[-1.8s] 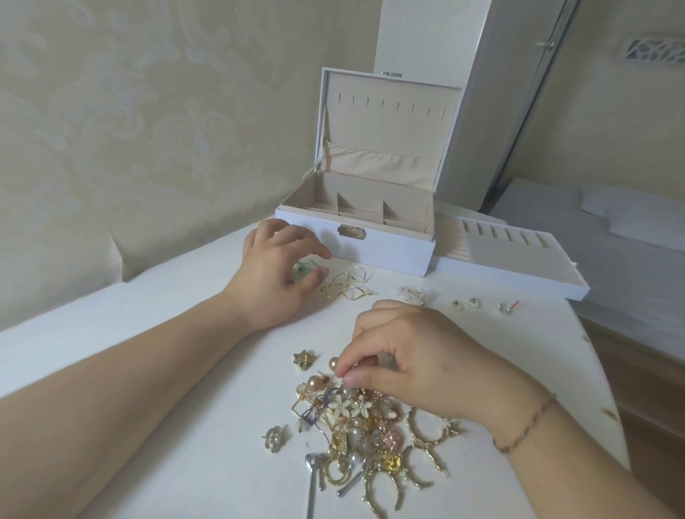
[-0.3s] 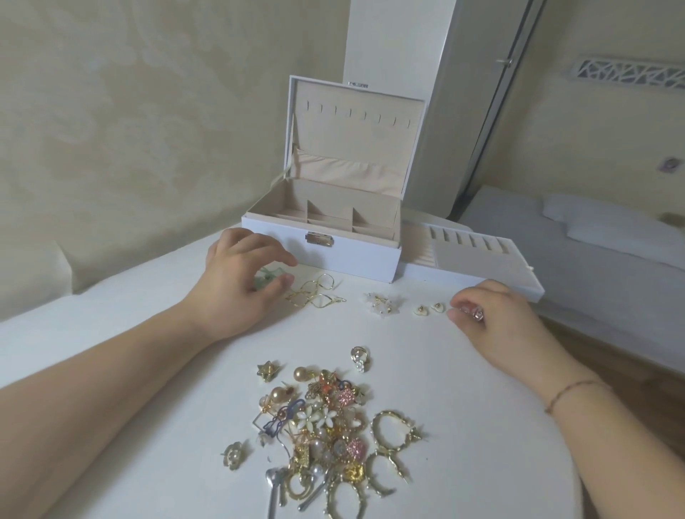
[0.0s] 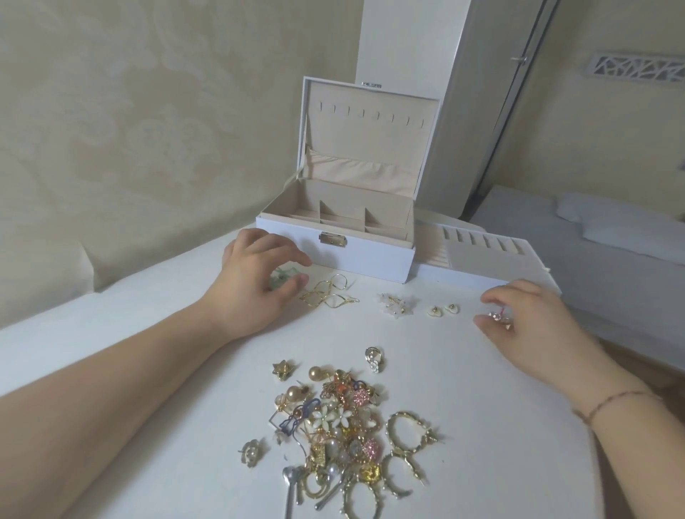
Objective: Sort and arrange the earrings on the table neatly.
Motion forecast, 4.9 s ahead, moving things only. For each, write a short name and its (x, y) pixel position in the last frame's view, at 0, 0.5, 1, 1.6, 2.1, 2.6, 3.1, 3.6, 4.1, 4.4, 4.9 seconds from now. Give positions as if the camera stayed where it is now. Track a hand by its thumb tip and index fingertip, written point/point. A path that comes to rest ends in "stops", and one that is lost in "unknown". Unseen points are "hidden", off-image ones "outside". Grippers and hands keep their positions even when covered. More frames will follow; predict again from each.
small gold ring stud: (374, 357) hidden hidden (314, 295) (314, 301) (320, 298) (323, 303) (315, 322) (307, 343) stops
orange star dangle earring: (341, 383) (341, 383) (341, 383) hidden hidden (341, 391) (335, 399) stops
pink beaded earring: (371, 448) (371, 448) (371, 448) (371, 448) (375, 427) (393, 429) (393, 429) (393, 429) (393, 429) (391, 426) (405, 411)
blue bow earring: hidden hidden hidden hidden hidden hidden hidden hidden (372, 387) (362, 388) (357, 388)
blue bow earring: (299, 416) (299, 416) (299, 416) (291, 422) (271, 474) stops
left hand: (305, 273)/(311, 262) (304, 270)/(311, 260) (321, 266)/(337, 277) (314, 289)/(331, 267) (314, 294)/(332, 272) (312, 298)/(332, 272) (317, 311)/(333, 282) (315, 313)/(322, 298) (315, 313)/(329, 303) (315, 323)/(329, 316) (311, 399)/(324, 373)
right hand: (479, 317)/(482, 309) (374, 357)/(363, 361) (312, 290)/(309, 289) (324, 418)/(303, 402) (346, 419)/(317, 408) (364, 416)/(329, 392) (326, 508)/(270, 402) (348, 437)/(304, 420) (393, 340)/(381, 334) (384, 429)/(358, 384) (383, 401)/(358, 382)

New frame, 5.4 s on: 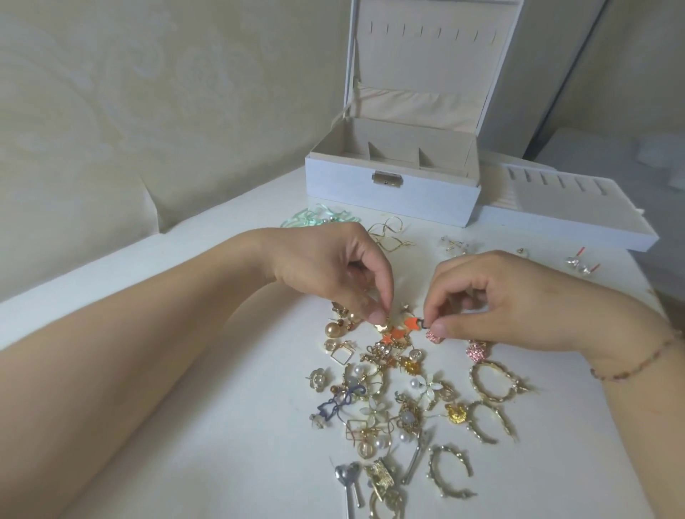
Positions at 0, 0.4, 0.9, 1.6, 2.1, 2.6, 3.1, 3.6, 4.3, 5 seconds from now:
gold square earring: (340, 352) (340, 352) (340, 352) (341, 356) (349, 358) (352, 348) (386, 234) (374, 219) (388, 257) hidden
gold square earring: (358, 431) (358, 431) (358, 431) (358, 431) (358, 431) (358, 431) (358, 431) (355, 432) (395, 261) hidden
left hand: (381, 322)/(384, 315) (372, 318)/(376, 303) (375, 261)/(374, 261) (380, 251)/(373, 255) (375, 244)/(369, 249) (382, 248)/(368, 255) (393, 254)/(398, 287) (386, 234)/(398, 262) (381, 273)/(410, 290) (297, 250)/(305, 254)
right hand: (426, 336)/(427, 332) (378, 400)/(360, 380) (393, 374)/(367, 343) (352, 359)/(344, 361) (358, 336)/(355, 337) (347, 335)/(350, 333) (404, 241)/(396, 241) (343, 444)/(342, 422) (394, 240)/(388, 256) (410, 233)/(405, 233)

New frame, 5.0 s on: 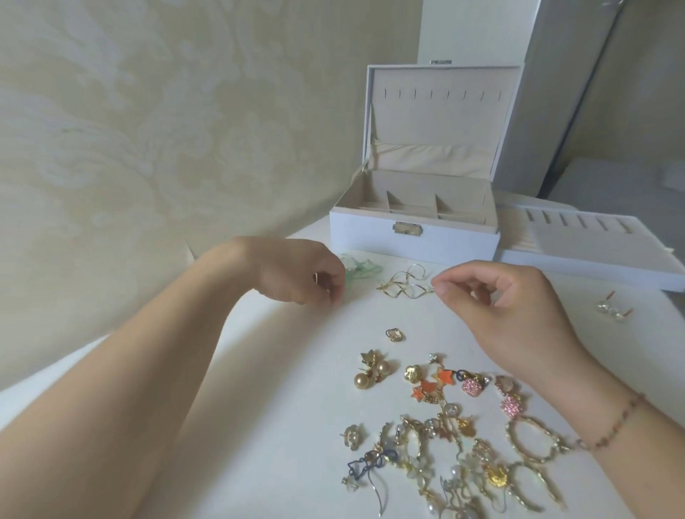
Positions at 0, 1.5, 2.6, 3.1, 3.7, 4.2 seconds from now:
small gold ring stud: (395, 335) (395, 335) (395, 335) (394, 388) (460, 320) (488, 366)
white and gold rose stud: (413, 373) hidden (429, 295) (414, 263) (393, 352) (394, 357)
left hand: (325, 302)/(334, 306) (394, 390)/(403, 378) (436, 311)/(439, 302) (422, 276)/(427, 267) (403, 347)/(405, 356) (402, 347)/(406, 360)
right hand: (434, 285)/(430, 287) (430, 410)/(424, 395) (455, 353)/(451, 354) (401, 389)/(389, 384) (453, 311)/(463, 327) (474, 338)/(477, 338)

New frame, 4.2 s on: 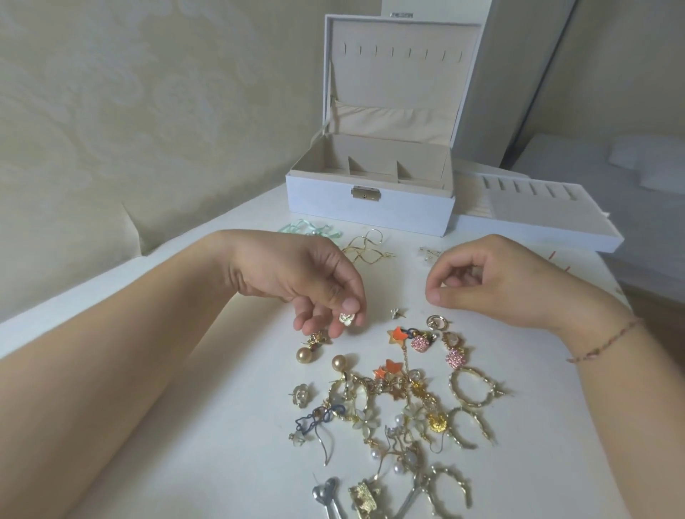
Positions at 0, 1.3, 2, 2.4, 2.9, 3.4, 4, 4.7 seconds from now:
white and gold rose stud: (347, 318) hidden (347, 278) (341, 286) (333, 297) stops
white and gold rose stud: (301, 395) (301, 395) hidden hidden (346, 300) stops
gold star stud: (318, 338) (318, 338) (318, 338) (318, 338) (318, 338) (321, 341) (398, 237) (383, 244)
left hand: (354, 308)/(358, 320) (355, 304)/(366, 302) (345, 271)/(357, 277) (343, 296)/(349, 291) (345, 291)/(347, 284) (354, 245)/(349, 252) (400, 250)/(398, 226) (389, 257)/(384, 246)
right hand: (425, 298)/(427, 297) (386, 352)/(371, 338) (290, 419)/(294, 422) (357, 283)/(361, 282) (342, 284)/(342, 282) (321, 347)/(301, 333) (397, 220)/(393, 246) outside/(343, 480)

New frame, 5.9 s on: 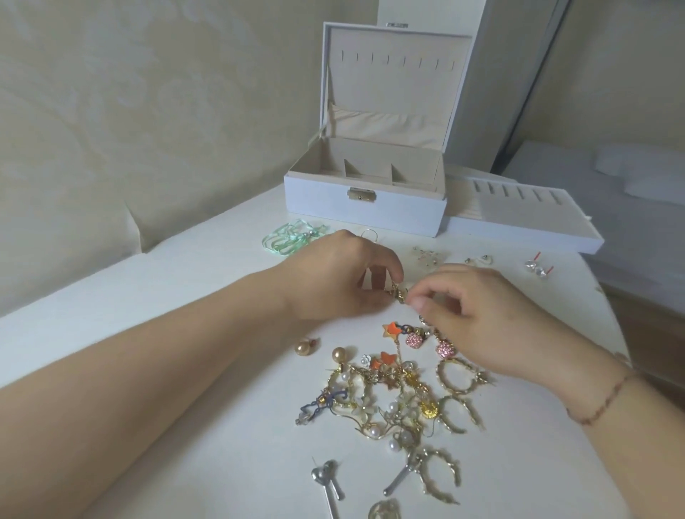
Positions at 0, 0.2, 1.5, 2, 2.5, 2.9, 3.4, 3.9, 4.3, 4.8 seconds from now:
orange star dangle earring: (392, 331) (398, 325) (456, 275) (470, 269) (448, 271) (462, 270) (444, 263) (461, 275) (452, 299) (446, 283)
orange star dangle earring: (384, 361) (384, 361) (449, 291) (469, 281) (444, 291) (396, 312) (419, 328) (424, 334) (414, 343) (441, 287)
left hand: (389, 295)/(404, 278) (365, 274)/(401, 255) (434, 254)/(459, 289) (411, 259)/(421, 265) (433, 280)/(431, 287) (419, 251)/(430, 276) (422, 267)/(423, 271) (427, 333)/(432, 331) (405, 329)/(414, 332) (436, 286)/(430, 291)
right hand: (409, 295)/(404, 306) (385, 314)/(386, 306) (462, 268)/(444, 290) (464, 256)/(467, 274) (438, 278)/(442, 273) (460, 263)/(454, 258) (444, 252)/(432, 250) (462, 266)/(444, 269) (451, 290)/(435, 292) (448, 277)/(435, 267)

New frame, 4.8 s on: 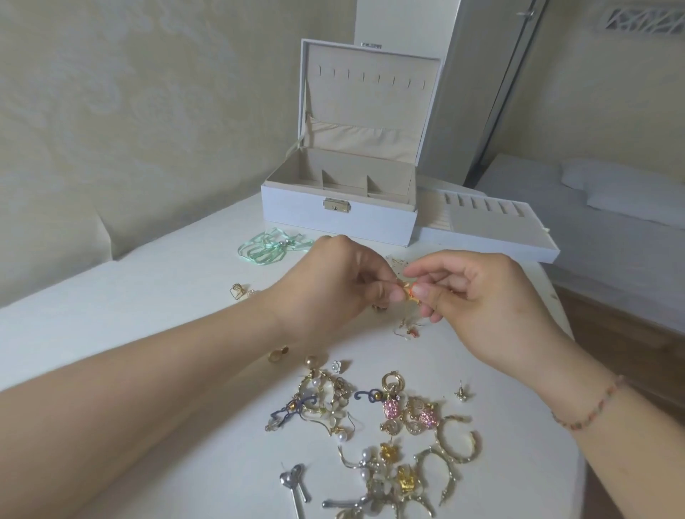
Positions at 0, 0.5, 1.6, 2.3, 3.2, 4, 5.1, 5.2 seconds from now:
orange star dangle earring: (412, 291) (453, 249) (431, 299) stops
orange star dangle earring: (407, 295) (455, 260) (417, 294) stops
pink beaded earring: (392, 409) (392, 409) (392, 409) (392, 401) (428, 294) (470, 304) stops
pink beaded earring: (428, 419) (428, 419) (428, 419) hidden (435, 296) (481, 309) stops
blue bow earring: (374, 396) (374, 396) (374, 396) (374, 396) (374, 396) (365, 397) (380, 242) (378, 242)
left hand: (404, 294)/(398, 298) (377, 303)/(389, 284) (379, 307)/(401, 289) (395, 417)/(406, 402) (423, 296)/(415, 287) (373, 276)/(387, 278) (381, 261)/(388, 266) (382, 256)/(386, 265)
right hand: (414, 285)/(401, 276) (458, 244)/(450, 247) (411, 400)/(412, 378) (474, 308)/(480, 311) (432, 303)/(428, 289) (368, 395)/(365, 384) (339, 322)/(336, 314) (292, 396)/(280, 379)

